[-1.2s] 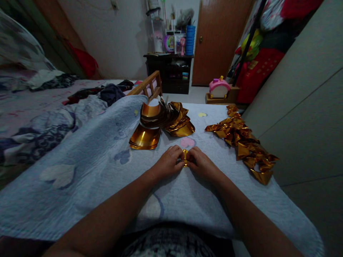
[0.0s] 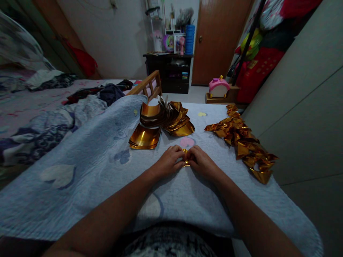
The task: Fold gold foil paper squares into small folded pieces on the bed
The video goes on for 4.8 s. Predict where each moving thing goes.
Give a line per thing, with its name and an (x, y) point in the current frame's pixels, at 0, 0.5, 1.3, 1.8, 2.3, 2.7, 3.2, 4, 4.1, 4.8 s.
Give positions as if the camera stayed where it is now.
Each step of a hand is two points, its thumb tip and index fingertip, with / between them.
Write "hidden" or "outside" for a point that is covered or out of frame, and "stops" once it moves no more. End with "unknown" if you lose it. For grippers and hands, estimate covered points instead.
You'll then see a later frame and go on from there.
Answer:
right hand: (190, 162)/(187, 160) (193, 158)/(191, 159) (193, 161)/(190, 163) (193, 167)/(192, 168) (193, 165)/(193, 166) (193, 164)/(193, 165) (193, 164)/(192, 164) (192, 163)/(191, 164) stops

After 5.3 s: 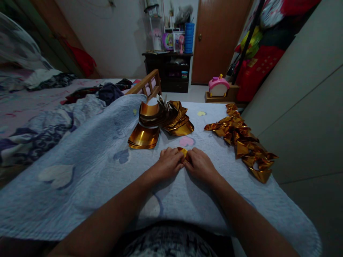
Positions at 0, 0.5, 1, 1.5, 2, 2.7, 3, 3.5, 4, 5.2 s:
left hand: (183, 164)/(182, 163) (182, 166)/(180, 163) (181, 165)/(179, 153) (168, 150)/(172, 146) (176, 157)/(177, 157) (178, 159)/(182, 153) (178, 160)/(181, 156) (179, 161)/(180, 160) (176, 164)/(179, 163) (178, 158)/(177, 159)
right hand: (185, 161)/(187, 162) (189, 161)/(186, 161) (187, 166)/(189, 163) (187, 160)/(187, 161) (188, 161)/(188, 161) (192, 159)/(191, 159) (192, 160)/(191, 161) (189, 164)/(187, 163) (189, 163)/(186, 165) (192, 159)/(192, 162)

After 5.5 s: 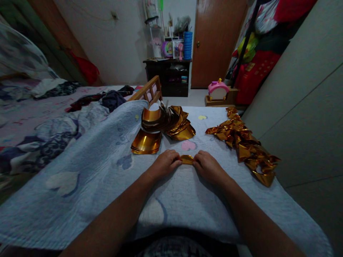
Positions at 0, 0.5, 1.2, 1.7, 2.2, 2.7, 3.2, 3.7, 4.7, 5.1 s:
left hand: (181, 162)/(179, 164) (181, 160)/(178, 161) (184, 162)/(180, 162) (186, 161)/(185, 166) (188, 164)/(184, 170) (187, 163)/(185, 173) (187, 160)/(185, 171) (184, 159)/(182, 169) (187, 162)/(183, 171) (188, 161)/(185, 167)
right hand: (194, 162)/(194, 165) (194, 160)/(194, 163) (193, 160)/(192, 151) (193, 158)/(194, 160) (190, 163)/(193, 166) (187, 163)/(191, 169) (192, 161)/(192, 164) (193, 160)/(194, 164) (191, 163)/(191, 164) (191, 163)/(191, 165)

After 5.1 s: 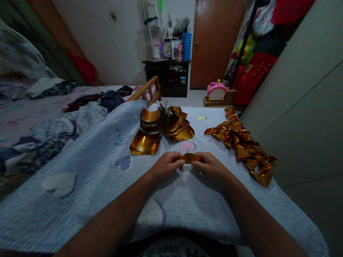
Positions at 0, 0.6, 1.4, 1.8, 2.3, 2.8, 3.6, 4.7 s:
left hand: (187, 162)/(184, 168) (187, 162)/(182, 167) (182, 152)/(179, 161) (181, 151)/(179, 161) (181, 152)/(180, 160) (182, 153)/(182, 158) stops
right hand: (190, 164)/(190, 165) (190, 165)/(192, 166) (193, 156)/(196, 156) (195, 154)/(196, 153) stops

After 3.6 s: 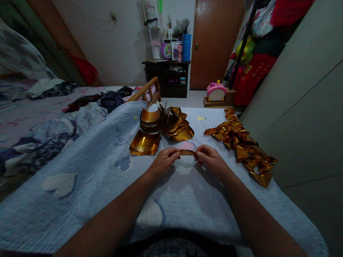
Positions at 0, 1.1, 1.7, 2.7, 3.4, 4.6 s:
small folded gold foil paper: (187, 153) (186, 153) (187, 153) (189, 157) (187, 156) (188, 163)
left hand: (181, 153)/(183, 158) (181, 154)/(183, 158) (181, 153)/(179, 161) (187, 161)/(183, 167) (185, 159)/(181, 164) (188, 162)/(187, 167)
right hand: (195, 153)/(197, 155) (194, 154)/(196, 155) (194, 153)/(196, 156) (188, 163)/(190, 165) (192, 160)/(196, 164) (186, 162)/(190, 165)

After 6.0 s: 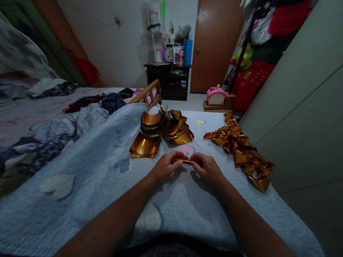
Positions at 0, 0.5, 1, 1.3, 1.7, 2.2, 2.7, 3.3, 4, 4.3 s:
small folded gold foil paper: (185, 160) (185, 161) (185, 163) (184, 165) (187, 160) (188, 168) (188, 160) (187, 157) (188, 161) (188, 161)
left hand: (183, 162)/(185, 156) (181, 161)/(183, 159) (179, 162)/(183, 161) (179, 163)/(184, 162) (182, 160)/(185, 154) (183, 169)/(184, 165) (180, 161)/(182, 157) (180, 162)/(181, 155) (179, 164)/(180, 160) (179, 164)/(179, 158)
right hand: (191, 162)/(190, 163) (193, 162)/(191, 163) (193, 163)/(191, 166) (192, 163)/(191, 167) (194, 162)/(193, 165) (194, 167)/(193, 165) (196, 164)/(192, 160) (197, 159)/(195, 159) (196, 165)/(196, 163) (196, 165)/(196, 163)

